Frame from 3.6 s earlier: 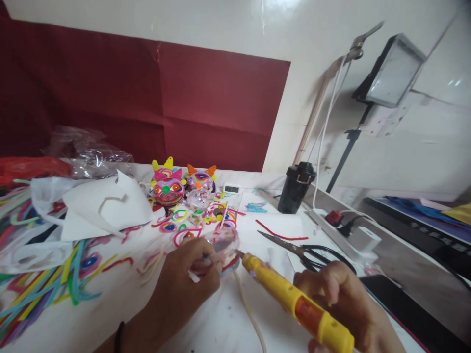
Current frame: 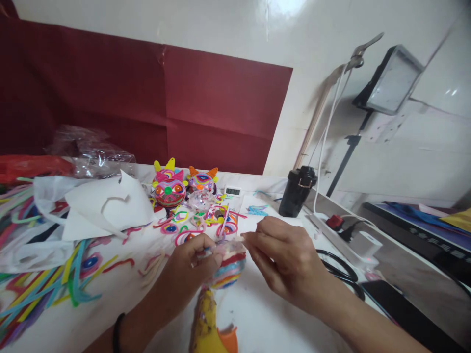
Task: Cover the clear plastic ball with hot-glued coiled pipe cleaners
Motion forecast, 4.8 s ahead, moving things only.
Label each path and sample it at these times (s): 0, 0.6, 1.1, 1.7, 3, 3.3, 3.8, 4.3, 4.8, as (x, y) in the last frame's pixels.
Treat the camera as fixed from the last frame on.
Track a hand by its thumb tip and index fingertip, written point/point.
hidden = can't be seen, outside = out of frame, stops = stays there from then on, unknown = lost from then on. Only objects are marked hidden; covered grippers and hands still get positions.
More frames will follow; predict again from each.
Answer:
plastic ball wrapped in colorful pipe cleaners: (226, 263) (227, 264) (228, 266) (227, 282) (217, 271) (218, 271) (219, 274) (218, 271) (217, 267)
cream pipe cleaner: (237, 240) (250, 222) (257, 234) (231, 257) (221, 255) (223, 258) (224, 259) (226, 255) (227, 252)
left hand: (221, 253)/(213, 262) (221, 254)/(213, 263) (223, 256)/(213, 264) (231, 262)/(221, 268) (217, 255)/(206, 261) (217, 257)/(206, 263) (215, 255)/(204, 262) (211, 252)/(201, 257) (209, 249)/(198, 257)
right hand: (251, 243)/(250, 258) (254, 224)/(260, 247) (257, 230)/(257, 240) (247, 258)/(233, 253) (239, 262)/(226, 258) (238, 258)/(233, 265) (249, 252)/(232, 268) (240, 255)/(239, 262) (242, 254)/(246, 253)

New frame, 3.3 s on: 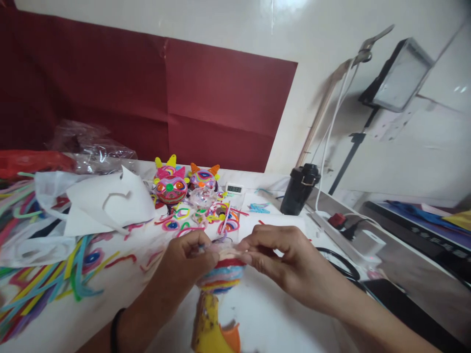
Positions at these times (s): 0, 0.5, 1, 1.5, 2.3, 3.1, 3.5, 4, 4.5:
left hand: (219, 254)/(208, 260) (217, 252)/(207, 259) (214, 249)/(203, 254) (212, 246)/(201, 253) (209, 247)/(201, 254) (211, 251)/(202, 255) (213, 248)/(206, 252) (211, 245)/(204, 254) (220, 248)/(222, 251)
right hand: (241, 255)/(237, 262) (252, 249)/(235, 265) (244, 252)/(242, 258) (245, 251)/(249, 250) (250, 256)/(245, 235) (243, 256)/(244, 253) (247, 256)/(247, 251) (248, 256)/(247, 253) (241, 269)/(246, 262)

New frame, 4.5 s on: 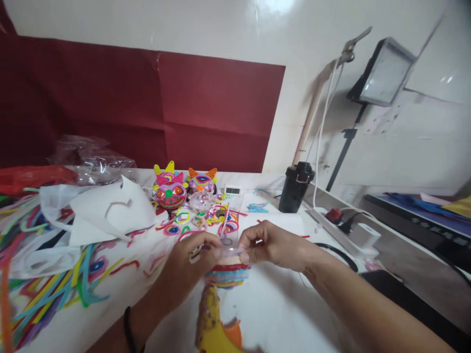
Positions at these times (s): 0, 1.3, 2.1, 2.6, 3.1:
plastic ball wrapped in colorful pipe cleaners: (227, 266) (224, 264) (213, 251) (208, 246) (211, 247)
cream pipe cleaner: (230, 260) (235, 248) (221, 229) (209, 212) (216, 222)
left hand: (218, 248)/(220, 251) (219, 249)/(209, 259) (208, 237)/(196, 249) (198, 234)/(197, 234) (206, 234)/(199, 235)
right hand: (237, 267)/(243, 260) (240, 245)/(237, 241) (232, 346)/(228, 327) (222, 344)/(228, 342) unknown

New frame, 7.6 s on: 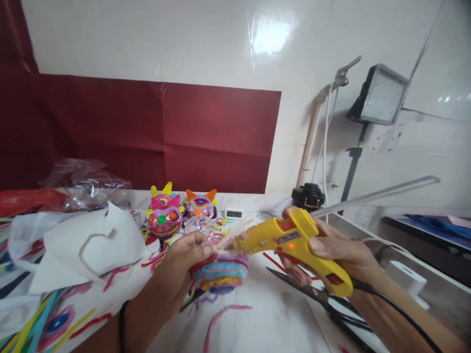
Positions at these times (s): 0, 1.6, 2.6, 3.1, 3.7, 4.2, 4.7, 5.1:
yellow hot glue gun: (288, 238) (301, 243) (294, 252) (296, 252) (298, 249) (303, 247) (307, 244) (308, 242)
plastic ball wrapped in colorful pipe cleaners: (219, 270) hidden (225, 270) (224, 269) (219, 267) (217, 263) (216, 261) (214, 261)
cream pipe cleaner: (227, 240) hidden (232, 241) (232, 240) (226, 236) (225, 232) (219, 227) (216, 226)
right hand: (314, 247)/(288, 243) (325, 260)/(310, 227) (324, 273)/(308, 233) (325, 274)/(307, 231) (333, 273)/(313, 228) (340, 274)/(321, 228) (339, 266)/(320, 226) (339, 265)/(324, 225)

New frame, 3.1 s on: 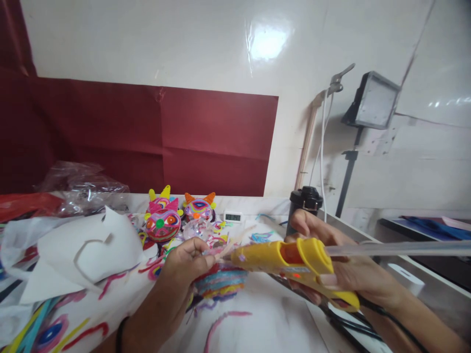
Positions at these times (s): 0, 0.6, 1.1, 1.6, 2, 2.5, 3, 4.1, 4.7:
yellow hot glue gun: (290, 261) (293, 258) (296, 256) (299, 253) (299, 251) (297, 256) (297, 254) hidden outside
plastic ball wrapped in colorful pipe cleaners: (220, 277) (215, 274) (214, 270) (212, 268) (211, 268) (212, 268) (210, 266) (203, 258) (219, 271)
cream pipe cleaner: (229, 246) (223, 242) (221, 238) (216, 233) (212, 232) (214, 233) (212, 231) (206, 229) (228, 254)
left hand: (214, 256)/(207, 259) (209, 252)/(201, 253) (205, 249)/(198, 251) (201, 248)/(195, 249) (197, 246)/(192, 248) (200, 248)/(194, 248) (197, 247)/(191, 245) (194, 243)/(186, 240) (214, 258)/(204, 260)
right hand: (319, 283)/(302, 238) (327, 282)/(308, 236) (333, 283)/(315, 236) (332, 276)/(315, 233) (332, 274)/(318, 233) (332, 282)/(316, 234) (334, 279)/(315, 233) unknown

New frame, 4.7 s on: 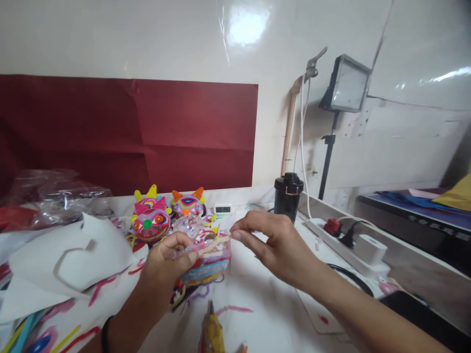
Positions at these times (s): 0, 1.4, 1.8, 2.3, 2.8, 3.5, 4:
plastic ball wrapped in colorful pipe cleaners: (206, 262) (207, 266) (209, 268) (207, 268) (209, 268) (213, 265) (221, 287)
cream pipe cleaner: (213, 244) (211, 252) (210, 252) (208, 252) (212, 249) (212, 249) (220, 269)
left hand: (201, 250)/(191, 254) (198, 252)/(189, 252) (199, 253)/(187, 254) (193, 250)/(187, 253) (195, 252)/(190, 249) (187, 243)/(190, 244) (222, 273)/(217, 280)
right hand: (234, 233)/(231, 240) (228, 250)/(241, 254) (226, 255)/(237, 250) (226, 250)/(227, 250) (230, 249)/(234, 252) (229, 248)/(234, 251) (218, 280)/(233, 277)

